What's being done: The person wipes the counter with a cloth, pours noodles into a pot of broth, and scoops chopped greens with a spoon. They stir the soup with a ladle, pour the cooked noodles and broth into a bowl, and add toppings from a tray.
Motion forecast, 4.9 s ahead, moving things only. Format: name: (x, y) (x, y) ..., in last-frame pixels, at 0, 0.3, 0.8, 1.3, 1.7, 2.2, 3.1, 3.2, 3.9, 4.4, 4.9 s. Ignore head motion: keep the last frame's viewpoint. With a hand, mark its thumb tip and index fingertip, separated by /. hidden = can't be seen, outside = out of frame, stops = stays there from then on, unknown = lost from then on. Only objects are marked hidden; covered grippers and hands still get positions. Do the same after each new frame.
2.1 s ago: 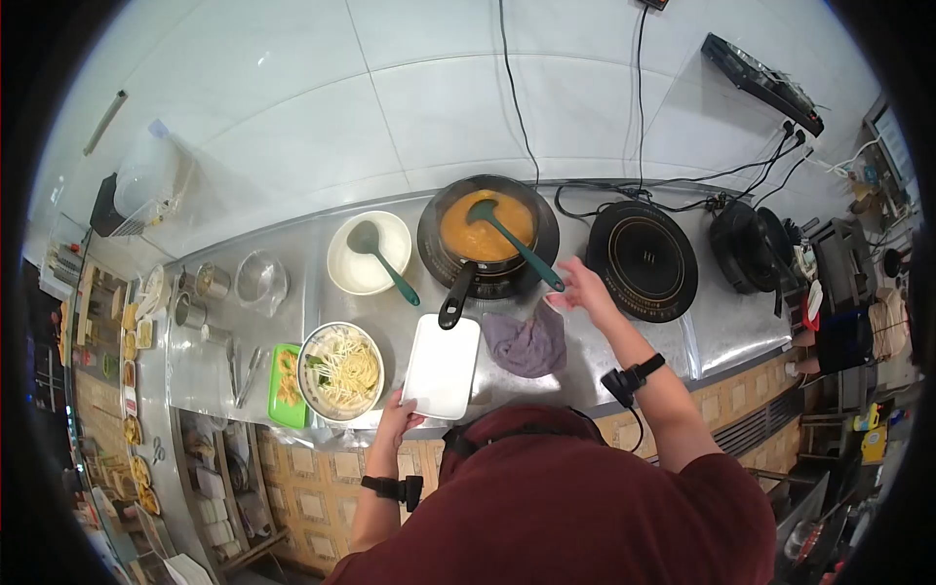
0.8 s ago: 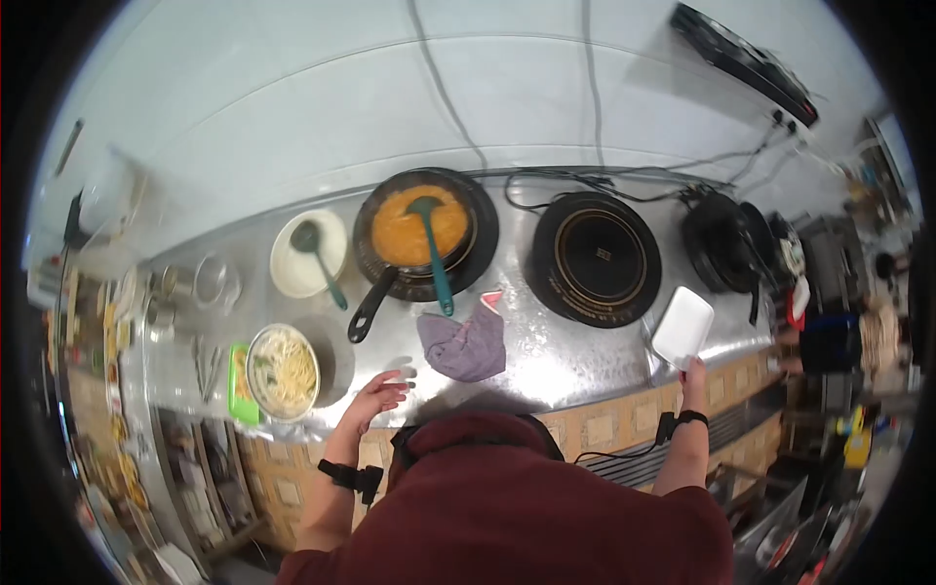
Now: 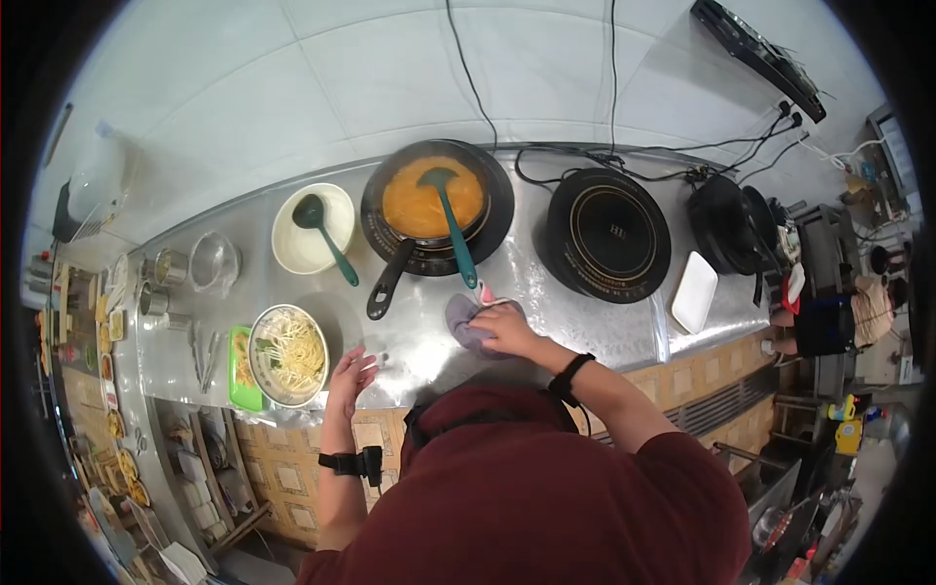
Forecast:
purple cloth: (480, 322) (627, 261) (565, 221) (498, 164) (496, 227) (507, 268) (273, 283) (275, 292) (523, 364) (550, 350) (550, 350)
white bowl with blue patterned rim: (288, 355) (288, 355) (288, 355) (288, 355) (288, 355) (288, 355) (300, 394) (306, 408) (340, 359) (389, 321) (371, 340)
left hand: (362, 361)/(363, 350) (358, 371)/(358, 364) (371, 347)/(371, 340) (361, 357)/(361, 349) (355, 380)/(355, 371) (345, 393)/(348, 381) (307, 441)/(294, 426) (313, 456)/(297, 439) (324, 406)/(316, 384) (365, 365)/(364, 350) (352, 388)/(363, 368)
right hand: (486, 343)/(474, 323) (631, 251)/(653, 235) (549, 230)/(551, 206) (493, 152)/(494, 139) (492, 250)/(495, 228) (498, 271)/(515, 246) (271, 289)/(261, 270) (277, 305)/(264, 289) (536, 384)/(518, 373) (472, 286)/(461, 249) (460, 229)/(465, 219)

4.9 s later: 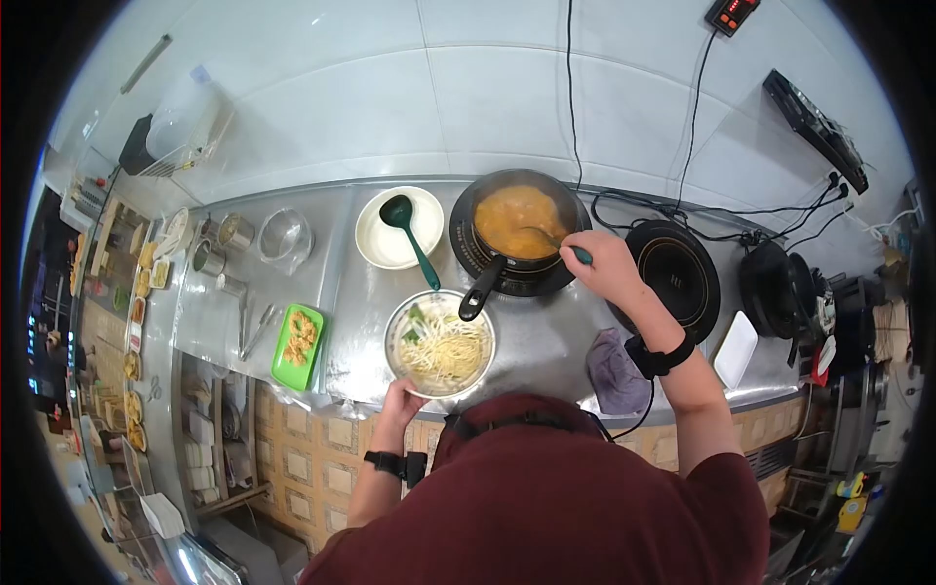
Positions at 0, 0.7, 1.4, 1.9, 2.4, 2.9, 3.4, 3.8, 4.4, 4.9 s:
white bowl with blue patterned rim: (440, 344) (380, 271) (483, 179) (483, 150) (388, 211) (501, 169) (481, 148) (380, 230) (412, 353) (415, 336)
green spatula: (557, 243) (549, 250) (568, 243) (561, 254) (552, 240) (546, 179) (559, 255) (542, 240) (554, 229) (576, 271)
left hand: (414, 385)/(426, 369) (347, 322)/(362, 292) (505, 235)/(458, 183) (495, 210)/(455, 167) (367, 255)/(376, 229) (479, 212)/(443, 164) (478, 196)/(435, 161) (355, 286)/(359, 250) (392, 393)/(400, 372) (369, 347)/(357, 332)
right hand: (565, 251)/(569, 244) (579, 299)/(570, 292) (592, 309)/(589, 284) (592, 310)/(590, 283) (591, 290)/(586, 265) (584, 249)/(591, 219) (593, 302)/(590, 280) (574, 279)/(570, 257) (584, 271)/(583, 249) (606, 314)/(603, 291)

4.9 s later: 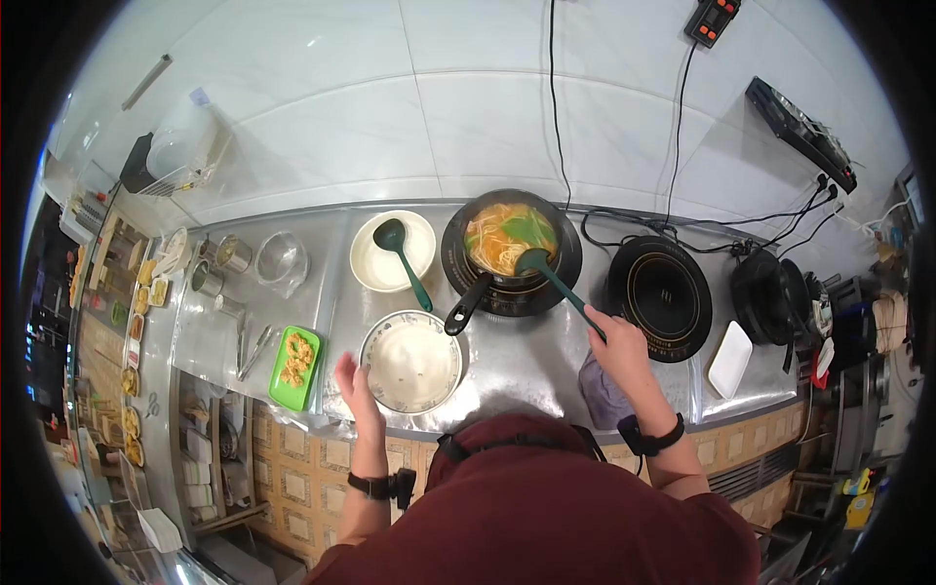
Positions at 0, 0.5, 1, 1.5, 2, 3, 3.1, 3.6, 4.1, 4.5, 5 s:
purple cloth: (601, 392) (601, 392) (601, 392) (601, 392) (601, 392) (601, 392) (601, 392) (596, 344) (513, 231) (496, 290) (553, 369)
green spatula: (563, 290) (542, 247) (545, 268) (540, 273) (525, 258) (536, 268) stops
black pot with long handle: (510, 241) (510, 240) (511, 239) (511, 241) (510, 240) (512, 243) (512, 243) (508, 249) (408, 240) (402, 232) (508, 247)
left hand: (364, 367)/(351, 353) (474, 291)/(484, 298) (476, 293)/(476, 292) (480, 296)/(479, 294) (485, 298)/(483, 297) (487, 299)/(483, 297) (486, 300)/(485, 298) (493, 296)/(486, 299) (396, 305)/(400, 301) (387, 300)/(393, 297) (488, 304)/(490, 303)
right hand: (593, 330)/(589, 308) (568, 289)/(568, 266) (573, 306)/(572, 288) (569, 311)/(570, 293) (550, 285)/(547, 268) (581, 290)/(580, 277) (599, 317)/(604, 306) (601, 323)/(613, 306) (499, 217)/(505, 194) (491, 311)/(472, 295) (595, 310)/(592, 300)

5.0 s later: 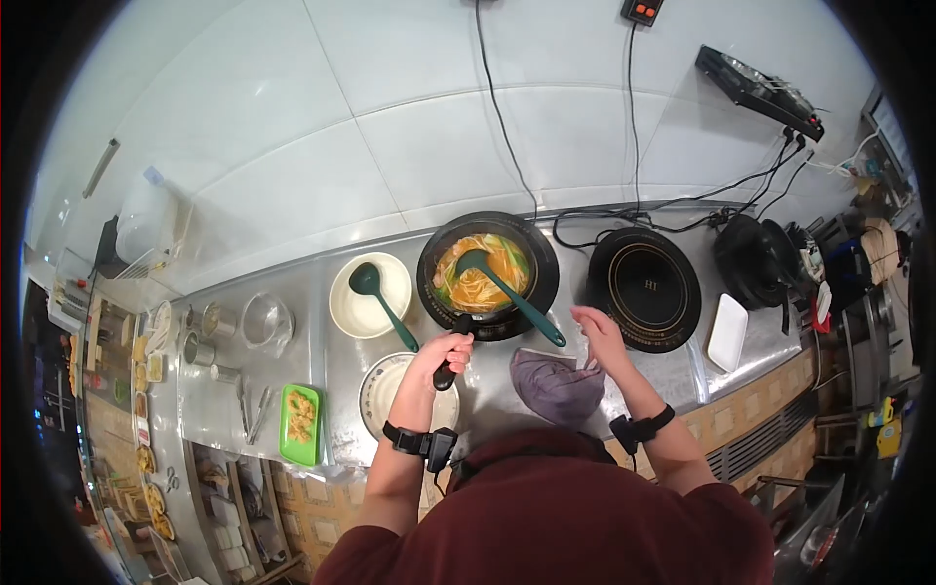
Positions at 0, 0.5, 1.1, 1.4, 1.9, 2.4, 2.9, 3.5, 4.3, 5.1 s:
green spatula: (512, 295) (508, 298) (511, 263) (526, 276) stops
white plastic soup spoon: hidden hidden hidden hidden hidden hidden hidden (146, 336) (176, 344) (164, 359)
left hand: (469, 339)/(471, 337) (459, 347)/(463, 356) (386, 437)/(396, 432) (339, 545)/(343, 544) (262, 557)/(265, 553) (170, 468)/(174, 466) (148, 352)/(153, 357) (145, 339)/(148, 337) (170, 351)/(174, 349) (158, 360)/(163, 359)
right hand: (578, 323)/(573, 312) (558, 329)/(545, 312) (536, 302)/(535, 269) (394, 444)/(372, 423) (241, 492)/(239, 487) (176, 377)/(182, 370) (186, 343)/(191, 341) (178, 352)/(180, 350) (191, 352)/(192, 353) (176, 355)/(178, 353)

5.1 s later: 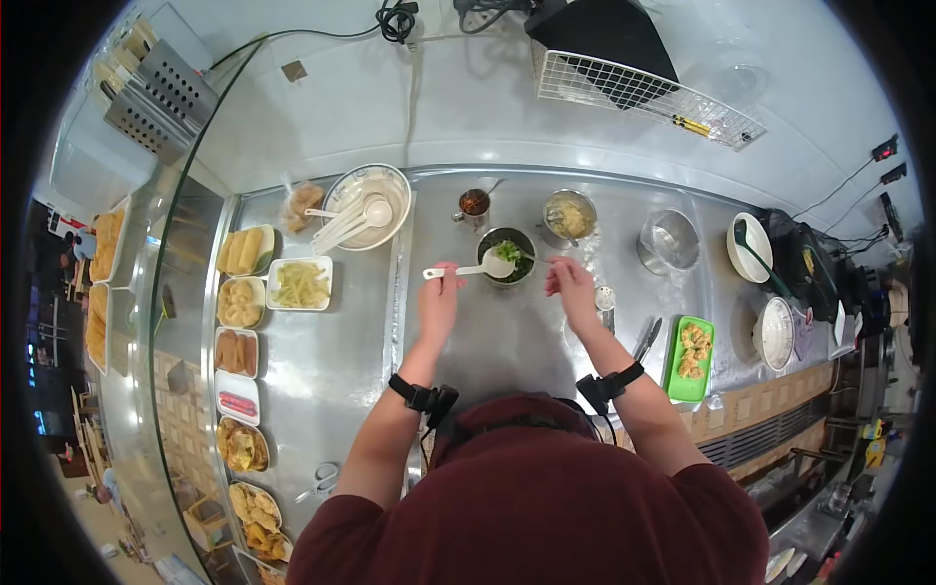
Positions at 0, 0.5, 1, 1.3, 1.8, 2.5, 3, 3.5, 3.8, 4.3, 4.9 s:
white plastic soup spoon: (472, 269) (456, 259) (469, 240) (464, 239) (495, 223) (534, 203) (565, 223) (679, 256) stops
small metal spoon: (566, 238) (566, 238) (583, 207) (586, 222) (597, 218) (597, 206) (614, 244) (614, 244) hidden hidden hidden
left hand: (450, 269)/(455, 269) (428, 266)/(436, 264) (439, 249)/(449, 248) (435, 248)/(444, 246) (468, 227)/(476, 227) (512, 200)/(518, 200) (534, 220)/(542, 222) (662, 249)/(665, 248) (658, 243)/(659, 245) (727, 310)/(725, 316) (828, 306)/(824, 313)
right hand: (556, 266)/(547, 261) (558, 260)/(572, 243) (595, 199)/(594, 198) (605, 218)/(600, 217) (635, 220)/(625, 218) (621, 234)/(618, 222) (624, 267)/(628, 254) (709, 437)/(712, 428) (734, 481)/(736, 473) (768, 467)/(768, 463) (834, 361)/(835, 354)

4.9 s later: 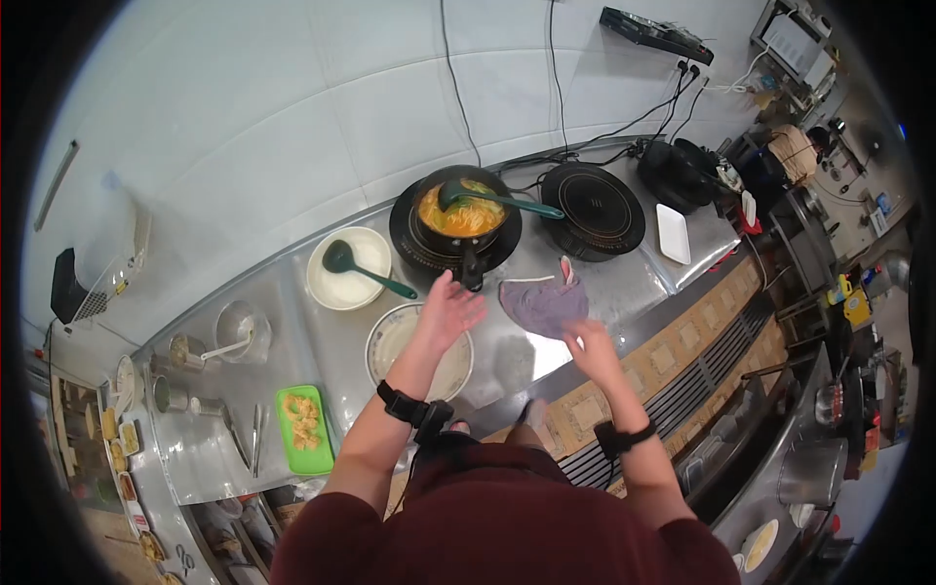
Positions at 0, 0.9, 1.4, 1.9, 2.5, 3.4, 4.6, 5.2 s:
green spatula: (502, 200) (501, 214) (499, 199) (513, 213) (486, 211) (496, 195) (475, 203) (496, 212)
left hand: (450, 275)/(466, 285) (476, 253)/(485, 251) (469, 247)/(477, 250) stops
right hand: (569, 338)/(567, 325) (551, 228)/(540, 213) (543, 209)/(539, 197) (533, 202)/(531, 216) (528, 221)/(514, 209) (533, 208)/(524, 194) (524, 214)/(510, 200) (532, 210)/(535, 210)

